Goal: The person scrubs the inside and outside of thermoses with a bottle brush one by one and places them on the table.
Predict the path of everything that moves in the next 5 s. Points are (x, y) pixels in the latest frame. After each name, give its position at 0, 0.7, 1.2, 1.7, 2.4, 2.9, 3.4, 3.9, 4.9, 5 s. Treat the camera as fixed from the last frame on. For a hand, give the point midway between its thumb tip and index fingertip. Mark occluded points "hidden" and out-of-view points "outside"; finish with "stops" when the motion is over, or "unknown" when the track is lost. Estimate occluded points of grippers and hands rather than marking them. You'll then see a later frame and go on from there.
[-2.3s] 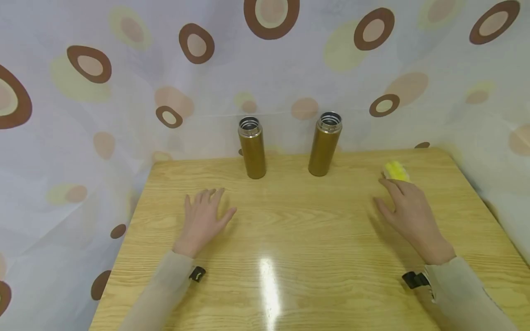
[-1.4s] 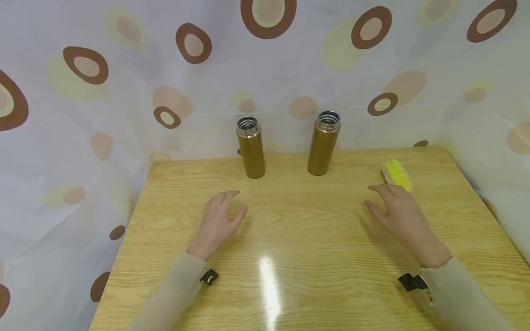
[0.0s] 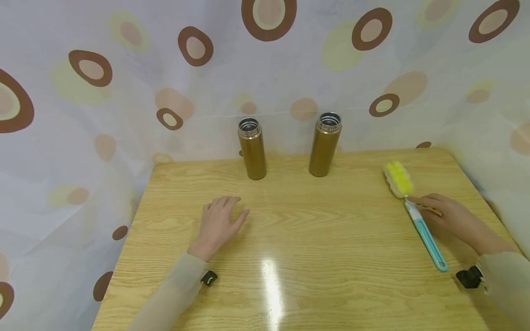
bottle brush with yellow sponge head and teal handle: (413, 211) (409, 214) (405, 215) (406, 207) (419, 191) (426, 186) (423, 184) (420, 179) (411, 179) (407, 179)
left hand: (251, 203) (245, 204) (246, 211) (245, 211) (245, 211) (245, 209) (246, 209) (246, 209) (248, 196) (249, 192)
right hand: (415, 205) (407, 208) (405, 214) (406, 206) (419, 190) (421, 187) (418, 186) (417, 180) stops

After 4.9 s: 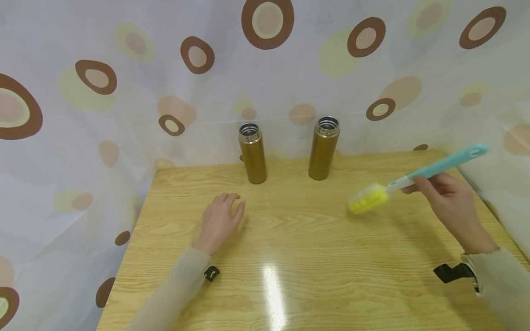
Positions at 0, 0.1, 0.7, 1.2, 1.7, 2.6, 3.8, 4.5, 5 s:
bottle brush with yellow sponge head and teal handle: (408, 180) (404, 180) (402, 180) (401, 178) (399, 178) (394, 183) (396, 181) (388, 177) (381, 172)
gold thermos: (253, 154) (253, 154) (253, 154) (253, 154) (253, 154) (253, 155) (262, 183) (266, 202) (268, 202)
left hand: (249, 199) (250, 195) (254, 173) (255, 160) (259, 154) (261, 150) (270, 177) (275, 195) (277, 197)
right hand: (412, 181) (410, 180) (410, 172) (413, 170) (413, 166) (408, 168) (416, 162) (410, 158) (410, 151)

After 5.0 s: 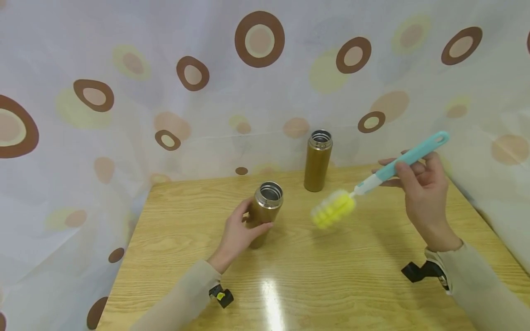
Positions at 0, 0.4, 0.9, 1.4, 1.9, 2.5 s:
bottle brush with yellow sponge head and teal handle: (373, 181) (372, 167) (372, 161) (365, 162) (358, 156) (330, 153)
gold thermos: (263, 213) (268, 211) (272, 211) (278, 212) (284, 214) (283, 219)
left hand: (272, 208) (277, 210) (279, 210) (286, 211) (292, 210) (291, 208)
right hand: (400, 160) (405, 147) (407, 141) (399, 143) (386, 135) (351, 132)

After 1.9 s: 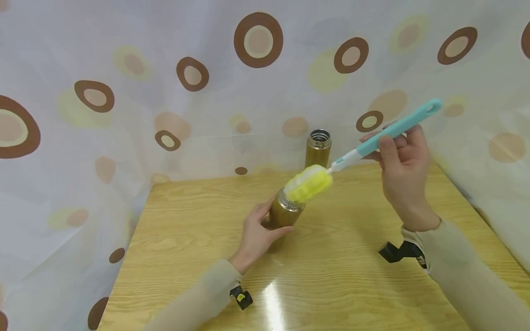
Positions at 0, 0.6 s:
bottle brush with yellow sponge head and teal handle: (356, 154) (329, 151)
right hand: (384, 134) (349, 130)

